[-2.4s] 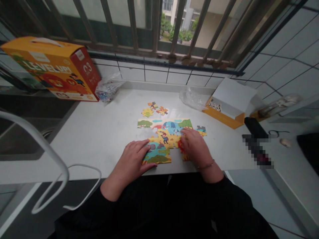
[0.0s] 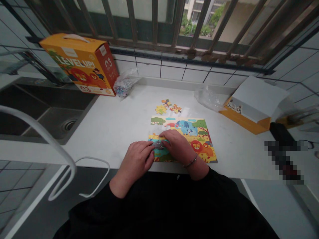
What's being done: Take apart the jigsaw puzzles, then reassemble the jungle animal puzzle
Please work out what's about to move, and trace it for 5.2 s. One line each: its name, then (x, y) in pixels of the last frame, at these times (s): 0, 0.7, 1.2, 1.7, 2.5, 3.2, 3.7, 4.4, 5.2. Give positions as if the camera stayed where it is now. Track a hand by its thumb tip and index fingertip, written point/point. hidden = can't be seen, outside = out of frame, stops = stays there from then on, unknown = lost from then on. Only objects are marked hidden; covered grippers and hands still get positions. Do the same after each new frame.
orange patterned puzzle piece: (175, 109) (175, 109) (175, 109) (175, 109) (175, 109) (174, 108) (168, 109) (157, 122) (163, 130)
left hand: (153, 153)/(156, 149) (156, 156)/(159, 148) (154, 153)/(156, 147) (151, 150)/(150, 152) (154, 153)/(155, 148) (152, 110)/(151, 112) (151, 107)/(152, 109) (156, 121)/(154, 124) (159, 129)/(156, 128)
right hand: (163, 141)/(159, 139) (163, 145)/(162, 146) (161, 146)/(160, 146) (159, 151)/(156, 149) (163, 144)/(161, 141) (174, 111)/(177, 104) (171, 111)/(174, 111) (158, 123)/(163, 124) (168, 128)/(168, 126)

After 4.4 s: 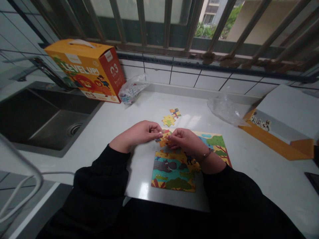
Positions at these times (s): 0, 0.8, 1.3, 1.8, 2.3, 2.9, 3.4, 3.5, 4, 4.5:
orange patterned puzzle piece: (164, 137) (171, 147) stops
yellow puzzle piece: (168, 121) (168, 121) (168, 121) (168, 121) (168, 121) (168, 120) (167, 138) (168, 138) (172, 146) (178, 155)
left hand: (164, 136)/(161, 138) (166, 146)/(162, 143) (168, 148)/(165, 145) (168, 143)/(167, 143) (163, 125)/(161, 123) (163, 118)/(162, 116) (170, 133)/(171, 133) (169, 131)/(170, 131) (174, 140)/(177, 138) (164, 127)/(167, 125)
right hand: (166, 138)/(171, 139) (177, 144)/(177, 142) (178, 144)/(177, 142) (177, 144)/(177, 142) (174, 133)/(172, 127) (179, 126)/(176, 123) (180, 126)/(178, 122) (180, 125)/(177, 123) (179, 126)/(176, 121) (174, 131)/(171, 126)

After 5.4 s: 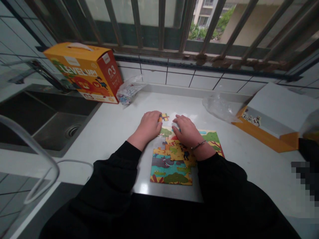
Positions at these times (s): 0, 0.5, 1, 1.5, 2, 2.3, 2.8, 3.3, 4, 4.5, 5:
orange, yellow and purple puzzle piece: (164, 118) (160, 117) (166, 125) (163, 144) (162, 144) (161, 145) stops
left hand: (161, 123)/(162, 115) (160, 122)/(161, 114) (165, 127)/(163, 119) (160, 129)/(158, 128) (159, 133)/(160, 129) (159, 134)/(160, 129) (160, 137)/(160, 131) (161, 139)/(161, 132) (164, 141)/(163, 134) stops
right hand: (174, 127)/(172, 123) (173, 128)/(171, 123) (167, 132)/(167, 124) (164, 150)/(163, 142) (162, 148)/(160, 143) (163, 149)/(160, 144) (163, 148)/(161, 143) (178, 145)/(175, 141) (204, 182)/(195, 176) (208, 185)/(197, 177) (206, 186)/(196, 178)

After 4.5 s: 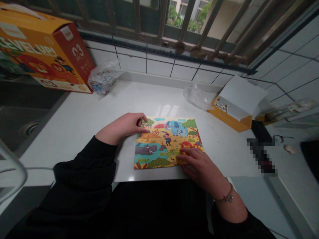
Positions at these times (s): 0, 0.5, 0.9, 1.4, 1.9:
jungle animal jigsaw puzzle: (169, 141) (169, 141) (169, 141) (164, 125) (153, 106)
orange patterned puzzle piece: (154, 135) (154, 135) (154, 135) (151, 121) hidden
yellow puzzle piece: (158, 140) (158, 140) (158, 140) (154, 125) (144, 106)
left hand: (148, 131)/(146, 124) (148, 131)/(145, 124) (147, 131)/(146, 124) (148, 122)/(148, 113) (144, 117)/(140, 107)
right hand: (186, 166)/(178, 160) (185, 166)/(176, 161) (177, 167)/(172, 152) (165, 146)/(163, 132) (154, 123)/(153, 112)

